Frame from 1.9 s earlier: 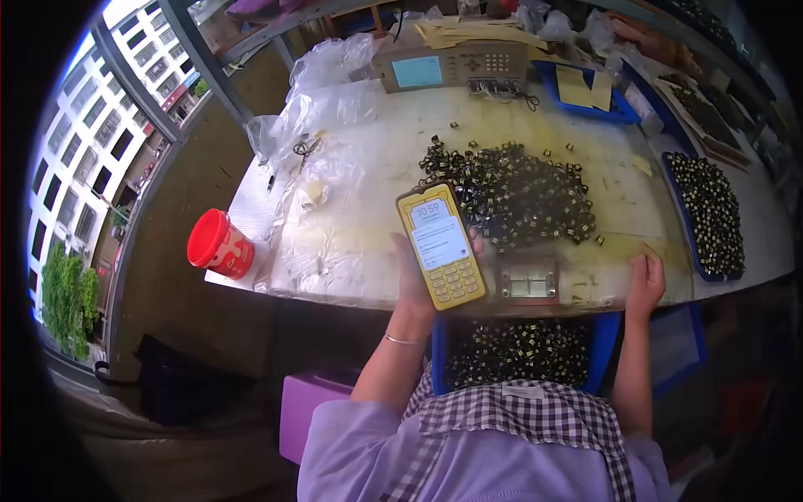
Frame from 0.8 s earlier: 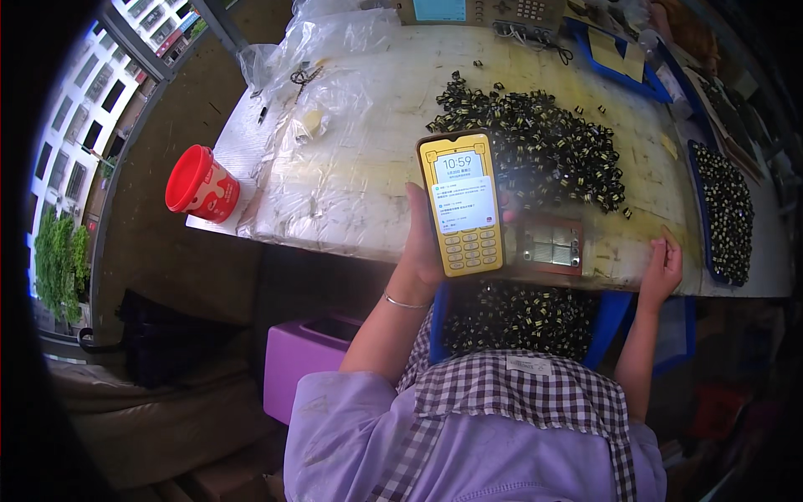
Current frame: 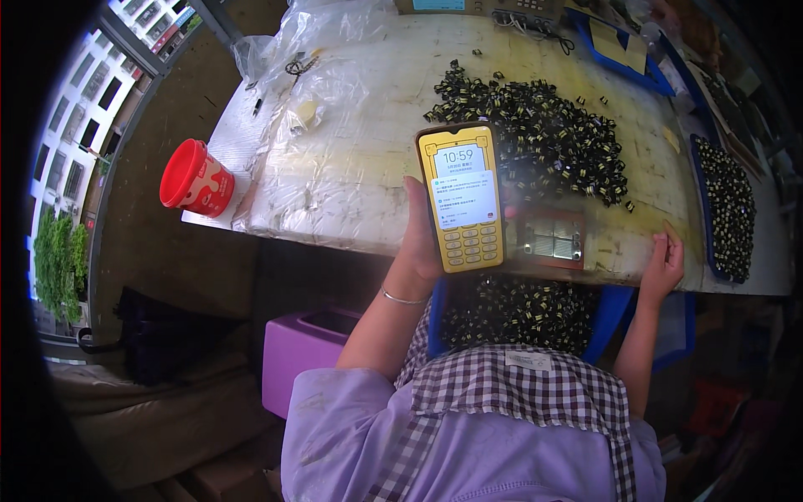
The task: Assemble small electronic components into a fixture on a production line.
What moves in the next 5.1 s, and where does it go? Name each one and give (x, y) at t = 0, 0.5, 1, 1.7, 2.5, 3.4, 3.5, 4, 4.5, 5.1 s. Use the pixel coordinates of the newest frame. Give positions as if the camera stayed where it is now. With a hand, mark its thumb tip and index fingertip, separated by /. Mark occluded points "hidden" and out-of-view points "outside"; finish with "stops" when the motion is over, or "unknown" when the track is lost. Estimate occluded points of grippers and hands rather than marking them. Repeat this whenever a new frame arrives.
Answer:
smartphone in a yellow case: (460, 197) (461, 198) (463, 199) (464, 199) (459, 195) (297, 161) stops
left hand: (387, 177)/(485, 166) (389, 177)/(488, 167) (388, 176)/(486, 168) (388, 178)/(489, 170) (388, 174)/(483, 166) (349, 184)/(322, 156) (361, 198)/(332, 168) (326, 188)/(269, 164) (328, 185)/(270, 159) (331, 187)/(278, 156)
right hand: (663, 235)/(664, 222) (664, 235)/(664, 222) (662, 234)/(663, 222) (663, 235)/(664, 223) (485, 270)/(482, 253) (620, 239)/(625, 219) (646, 235)/(651, 217) (665, 230)/(673, 214) (662, 231)/(669, 215) (661, 232)/(667, 218)

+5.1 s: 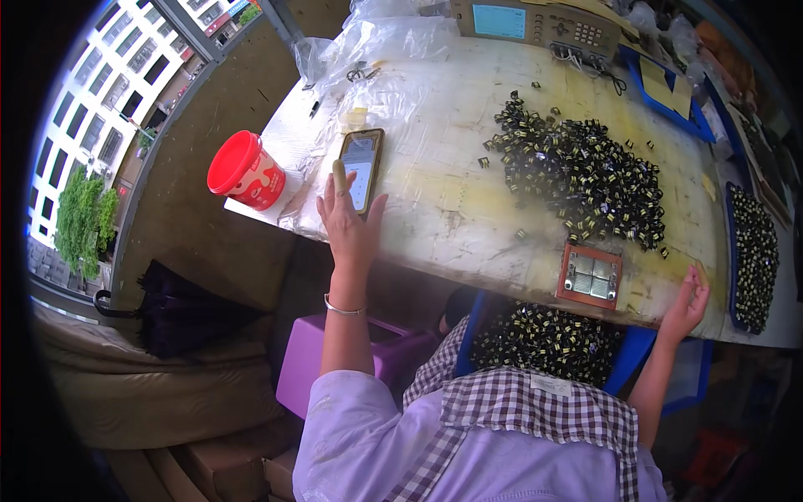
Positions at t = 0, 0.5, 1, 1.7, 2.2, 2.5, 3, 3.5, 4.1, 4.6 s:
left hand: (383, 200)/(335, 162) (386, 202)/(344, 163) (369, 197)/(319, 174) (379, 199)/(331, 165) (380, 198)/(331, 166) (379, 198)/(327, 167) (384, 198)/(345, 162) (383, 201)/(341, 163) (368, 200)/(319, 178) (365, 180)/(327, 151)

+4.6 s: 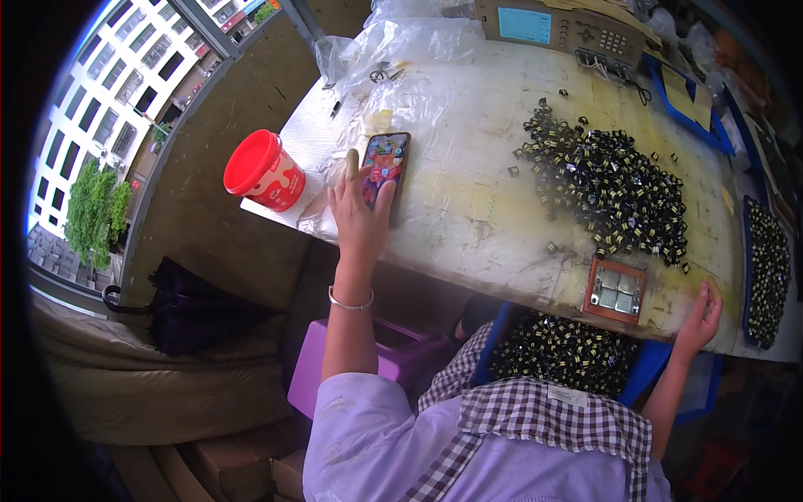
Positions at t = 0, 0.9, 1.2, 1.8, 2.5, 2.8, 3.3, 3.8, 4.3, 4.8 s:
left hand: (390, 186)/(350, 155) (361, 172)/(362, 174) (347, 163)/(379, 165) (366, 167)/(371, 166) (353, 159)/(390, 163) (349, 146)/(342, 134) (349, 142)/(338, 135) (344, 140)/(329, 133) (357, 135)/(346, 127) (344, 150)/(346, 143)

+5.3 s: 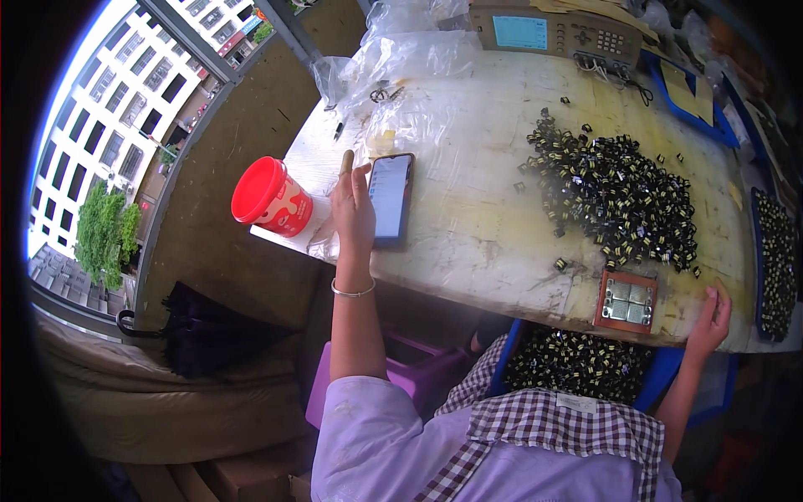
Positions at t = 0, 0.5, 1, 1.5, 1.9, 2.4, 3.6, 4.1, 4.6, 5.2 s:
smartphone in a yellow case: (389, 201) (389, 201) (389, 201) (389, 201) (389, 201) (389, 201) (389, 201) (373, 222) (366, 229) (358, 232)
left hand: (354, 168)/(360, 161) (342, 181)/(358, 179) (361, 171)/(360, 167) (343, 216)/(330, 197) (374, 267)/(376, 251) (354, 250)/(341, 227) (411, 235)/(331, 216) (382, 256)/(339, 241) (380, 267)/(315, 255) (381, 270)/(313, 274)

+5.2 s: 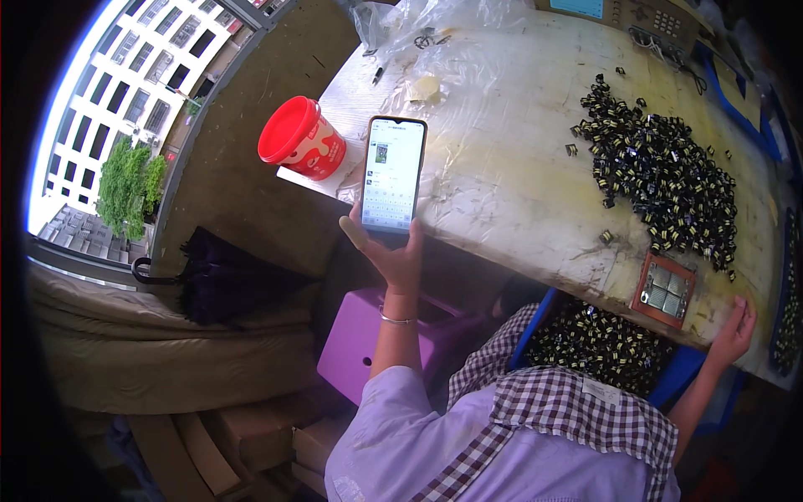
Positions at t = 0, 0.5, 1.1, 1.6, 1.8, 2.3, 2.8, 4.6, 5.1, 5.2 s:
left hand: (413, 221)/(340, 220) (416, 220)/(348, 214) (415, 221)/(347, 215) (416, 220)/(358, 207) (417, 220)/(353, 210) (417, 220)/(347, 215) (416, 219)/(347, 216) (417, 219)/(352, 212) stops

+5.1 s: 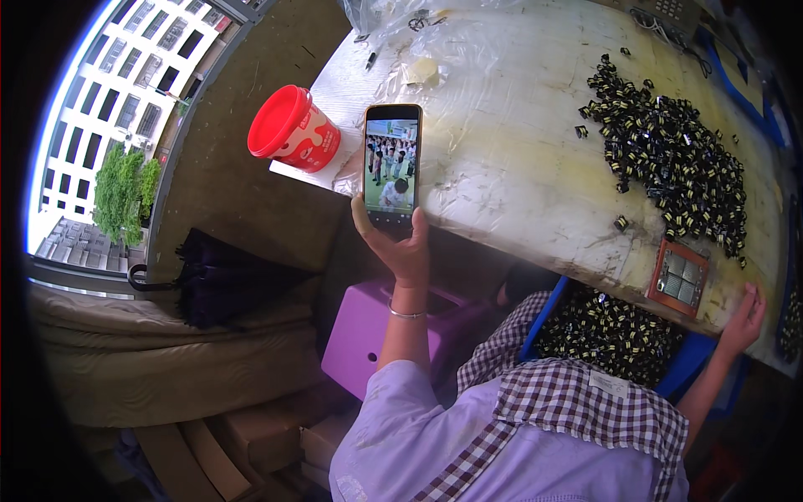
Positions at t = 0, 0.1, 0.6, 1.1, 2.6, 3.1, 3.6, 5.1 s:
left hand: (418, 209)/(354, 202) (419, 209)/(354, 202) (419, 207)/(354, 202) (419, 209)/(354, 201) (417, 209)/(354, 203) (417, 209)/(355, 202) (417, 209)/(356, 200) (651, 212)/(652, 161)

